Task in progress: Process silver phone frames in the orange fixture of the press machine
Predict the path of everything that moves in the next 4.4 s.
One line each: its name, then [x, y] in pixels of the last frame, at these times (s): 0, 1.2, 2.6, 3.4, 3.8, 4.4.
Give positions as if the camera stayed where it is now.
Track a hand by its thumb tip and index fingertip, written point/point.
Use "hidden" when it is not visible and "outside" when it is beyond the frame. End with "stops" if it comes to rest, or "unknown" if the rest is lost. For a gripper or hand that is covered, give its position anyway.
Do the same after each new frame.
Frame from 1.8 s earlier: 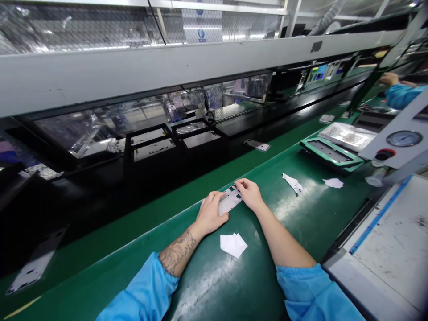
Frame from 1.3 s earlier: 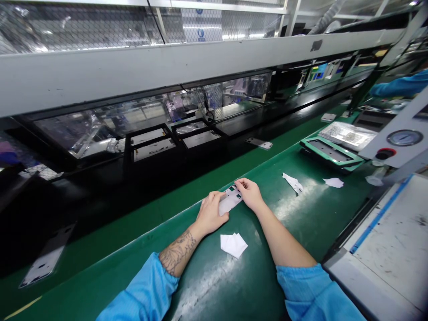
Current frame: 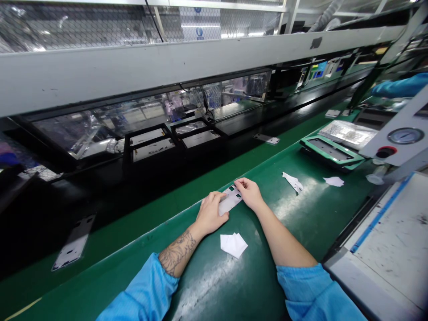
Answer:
right hand: [234, 181]/[235, 185] [235, 181]/[234, 186] [235, 182]/[234, 186] outside outside unknown

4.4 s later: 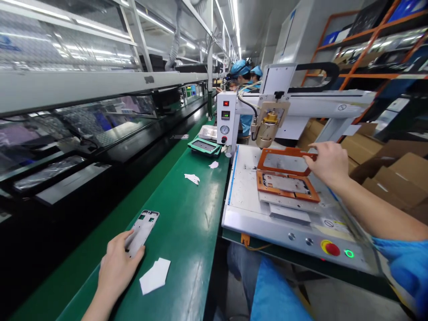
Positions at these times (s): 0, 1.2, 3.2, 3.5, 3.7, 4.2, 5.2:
silver phone frame: [141, 232] [134, 231] [280, 181] [274, 179] [275, 179] [279, 180] [279, 180]
silver phone frame: [286, 184] [238, 191] [181, 194] stops
right hand: [305, 154]/[307, 150] [246, 200]/[245, 187] [281, 189]/[287, 178] [282, 188]/[288, 178] [282, 189]/[288, 178] [279, 178]/[281, 168] [334, 227]/[334, 220]

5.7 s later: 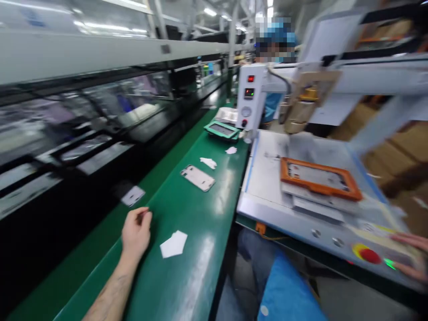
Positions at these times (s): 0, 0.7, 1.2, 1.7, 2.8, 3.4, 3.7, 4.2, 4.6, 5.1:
silver phone frame: [130, 193] [130, 193] [128, 182] [132, 185] [157, 205] stops

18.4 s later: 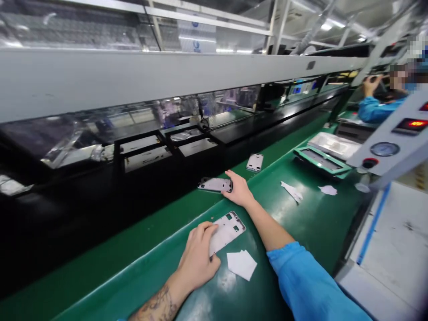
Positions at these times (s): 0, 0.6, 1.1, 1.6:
silver phone frame: [224, 232] [223, 232] [223, 233] [210, 226]
left hand: [209, 256]/[217, 227] [213, 253]/[216, 228] [214, 253]/[217, 229] [204, 248]/[206, 221]
right hand: [224, 191]/[225, 172] [232, 195]/[231, 197] [232, 196]/[230, 197] [216, 214]/[213, 212]

